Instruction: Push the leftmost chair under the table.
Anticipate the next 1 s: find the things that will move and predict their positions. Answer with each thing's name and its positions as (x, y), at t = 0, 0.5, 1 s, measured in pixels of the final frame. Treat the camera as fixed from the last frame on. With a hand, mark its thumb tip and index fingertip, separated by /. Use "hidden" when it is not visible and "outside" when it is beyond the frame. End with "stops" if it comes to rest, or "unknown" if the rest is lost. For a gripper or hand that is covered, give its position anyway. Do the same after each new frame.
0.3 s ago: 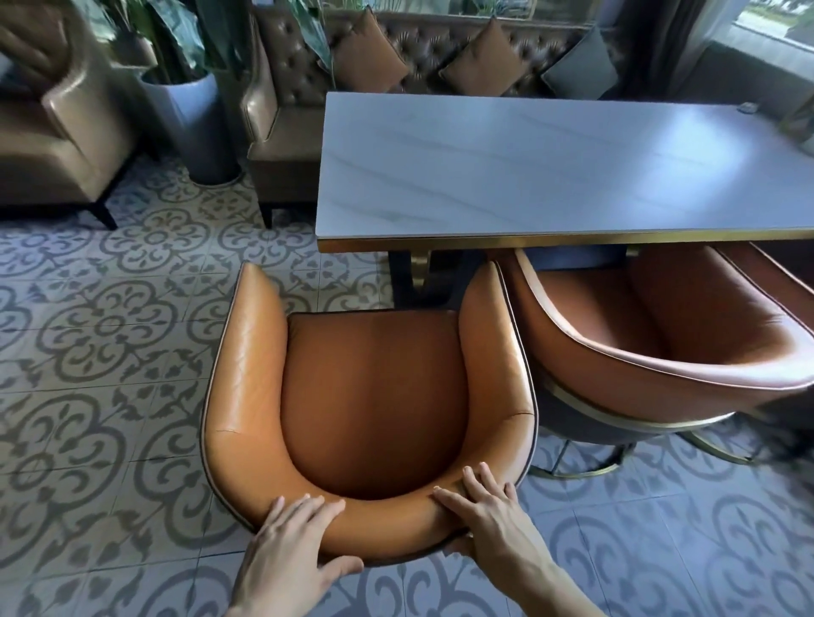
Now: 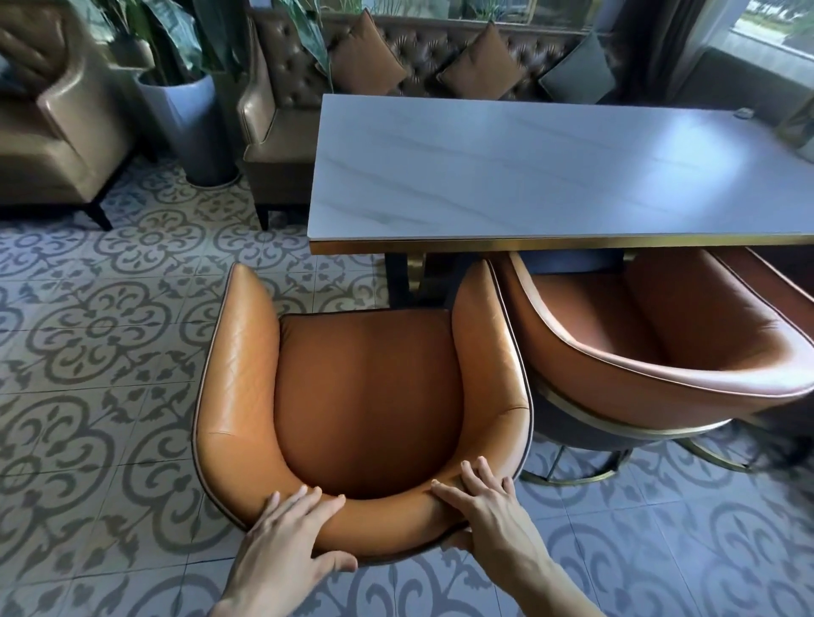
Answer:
orange leather tub chair: (364, 407) (363, 386) (353, 343)
left hand: (356, 563)/(343, 480) (361, 525)/(352, 458) (350, 451)/(342, 401)
right hand: (455, 526)/(431, 472) (443, 493)/(426, 442) (427, 437)/(412, 392)

